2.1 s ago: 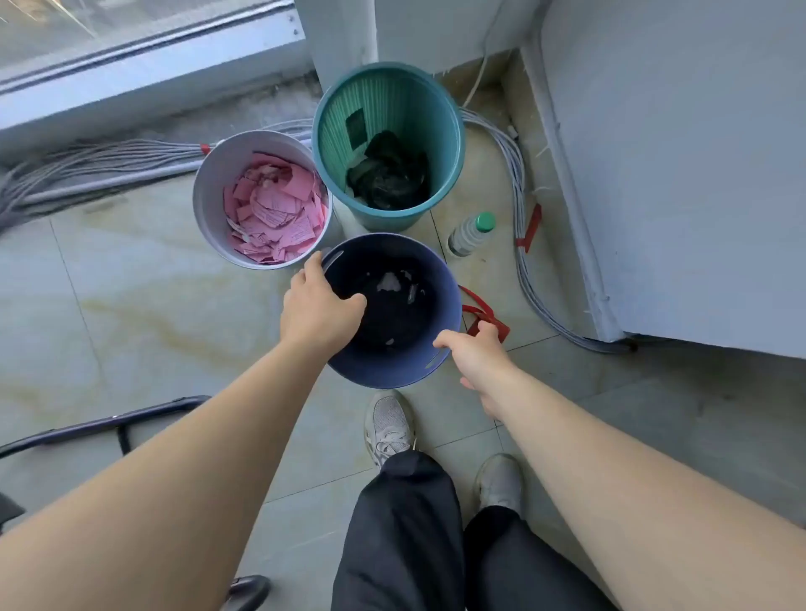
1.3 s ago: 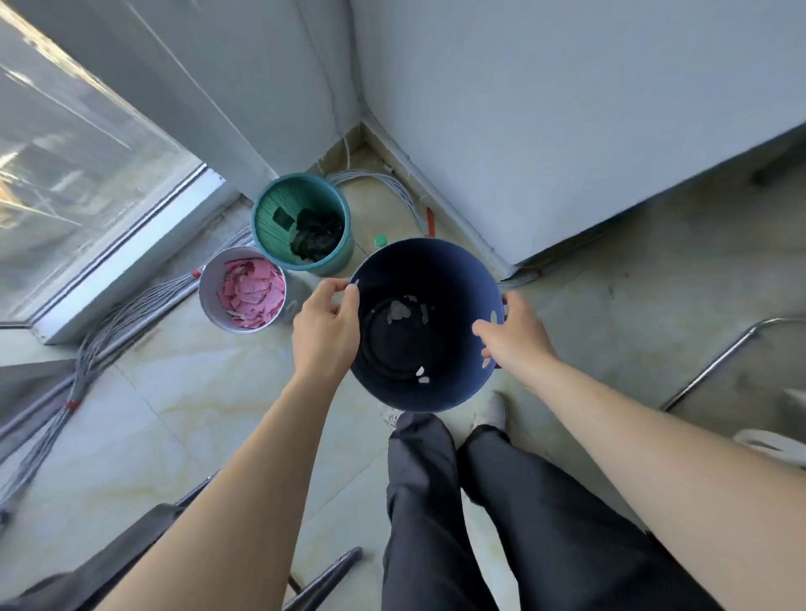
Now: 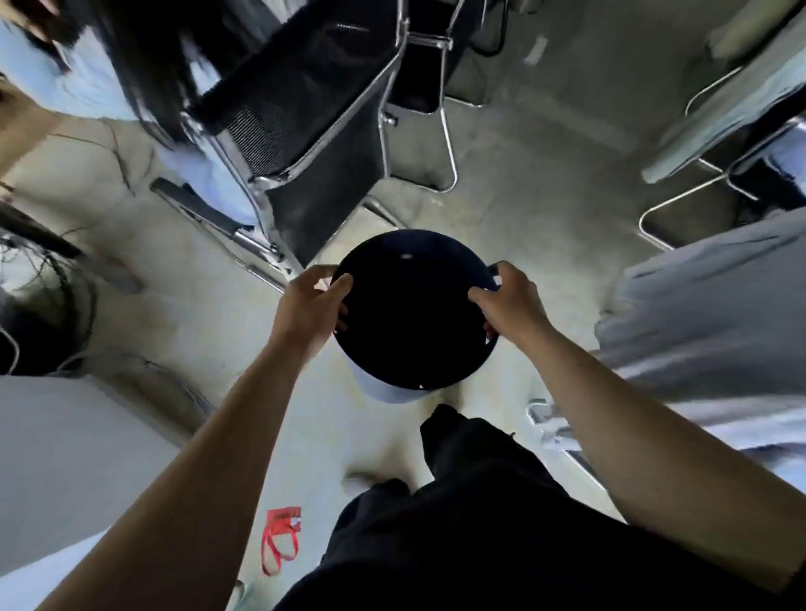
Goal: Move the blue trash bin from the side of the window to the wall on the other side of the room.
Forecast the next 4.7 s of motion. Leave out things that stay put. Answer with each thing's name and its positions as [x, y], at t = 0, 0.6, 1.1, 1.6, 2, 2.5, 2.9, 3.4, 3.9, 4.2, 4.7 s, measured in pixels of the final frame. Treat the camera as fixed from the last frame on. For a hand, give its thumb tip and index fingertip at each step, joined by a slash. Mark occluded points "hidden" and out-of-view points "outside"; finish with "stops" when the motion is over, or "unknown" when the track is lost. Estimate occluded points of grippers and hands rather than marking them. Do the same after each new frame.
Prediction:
blue trash bin: [414, 314] [589, 169] [626, 48] outside outside outside outside outside outside outside outside
left hand: [358, 272]/[356, 274] [542, 94]/[542, 104] outside/[578, 0] outside outside outside outside outside outside outside outside
right hand: [480, 287]/[488, 278] [663, 165]/[658, 167] [706, 28]/[700, 42] outside outside outside outside outside outside outside outside

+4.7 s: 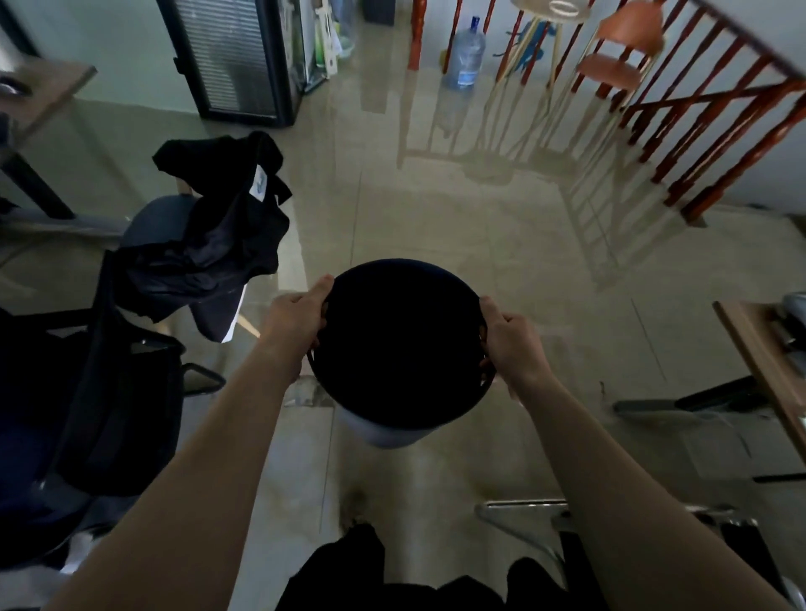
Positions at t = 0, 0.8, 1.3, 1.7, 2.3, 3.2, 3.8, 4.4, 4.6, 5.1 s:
blue trash bin: [399, 349] [393, 221] [391, 167] [391, 139] [388, 104] [376, 56] [368, 30] [350, 21] [348, 19] [345, 30]
left hand: [331, 275]/[326, 310] [346, 96]/[363, 129] [359, 46]/[371, 67] [355, 24]/[364, 40] outside/[364, 0] outside outside outside outside outside
right hand: [484, 294]/[484, 337] [462, 129]/[460, 153] [448, 71]/[442, 90] [432, 44]/[426, 57] [423, 7]/[417, 18] outside outside outside outside outside

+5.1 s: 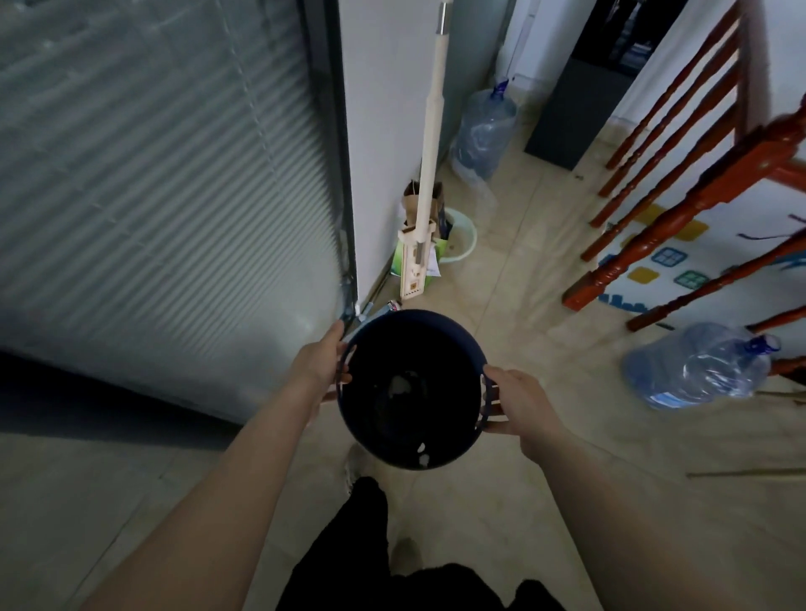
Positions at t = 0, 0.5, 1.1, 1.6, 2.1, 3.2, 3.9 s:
blue trash bin: [412, 389] [403, 370] [387, 372] [388, 355] [387, 357] [387, 357] hidden
left hand: [339, 319]/[359, 348] [352, 293]/[365, 312] [362, 323]/[369, 332] [363, 323]/[369, 324] [345, 291]/[349, 295] outside unknown
right hand: [486, 368]/[480, 384] [449, 331]/[447, 337] [411, 339]/[416, 343] [405, 330]/[409, 333] [391, 290]/[390, 293] outside unknown

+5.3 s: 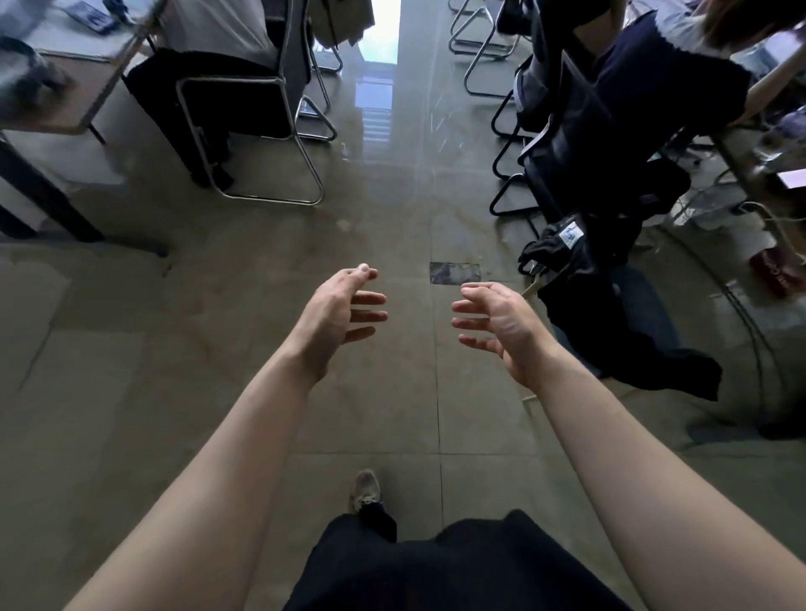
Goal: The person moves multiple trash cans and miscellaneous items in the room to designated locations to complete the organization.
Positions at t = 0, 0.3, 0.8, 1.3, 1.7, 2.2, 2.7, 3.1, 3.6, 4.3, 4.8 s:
left hand: [365, 269]/[380, 278] [360, 194]/[379, 210] [396, 72]/[407, 92] [366, 7]/[376, 25] outside outside outside outside outside outside outside
right hand: [463, 290]/[461, 293] [450, 219]/[446, 224] [452, 102]/[449, 107] [421, 29]/[419, 35] outside outside outside outside outside outside outside

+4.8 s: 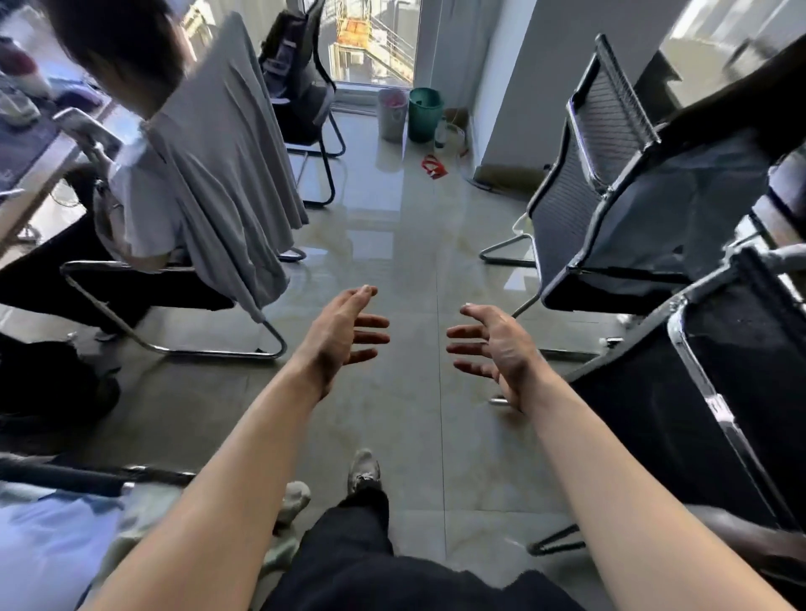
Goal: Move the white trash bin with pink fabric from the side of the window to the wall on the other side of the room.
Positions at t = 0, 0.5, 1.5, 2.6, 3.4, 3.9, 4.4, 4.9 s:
left hand: [365, 288]/[380, 292] [361, 152]/[374, 165] outside/[386, 14] outside outside outside [391, 55]/[387, 62] [395, 91]/[391, 90]
right hand: [468, 307]/[458, 314] [442, 178]/[438, 186] [436, 24]/[434, 35] outside outside outside [400, 62]/[399, 67] [399, 102]/[400, 110]

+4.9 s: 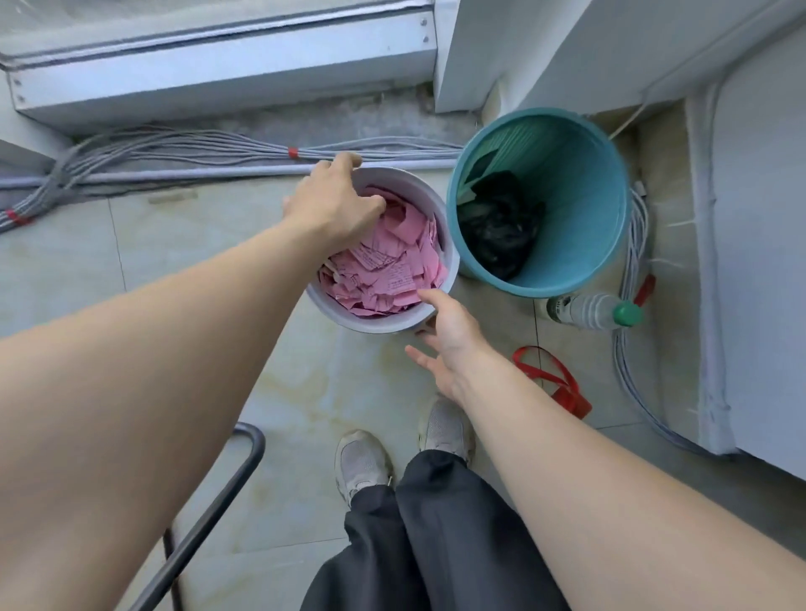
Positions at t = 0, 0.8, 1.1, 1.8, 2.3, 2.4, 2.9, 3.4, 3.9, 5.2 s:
white trash bin with pink fabric: [382, 253] [390, 377] hidden hidden hidden hidden hidden hidden hidden hidden
left hand: [376, 201]/[353, 164] [231, 105]/[210, 158] unknown
right hand: [413, 293]/[419, 299] [647, 519]/[603, 528] unknown

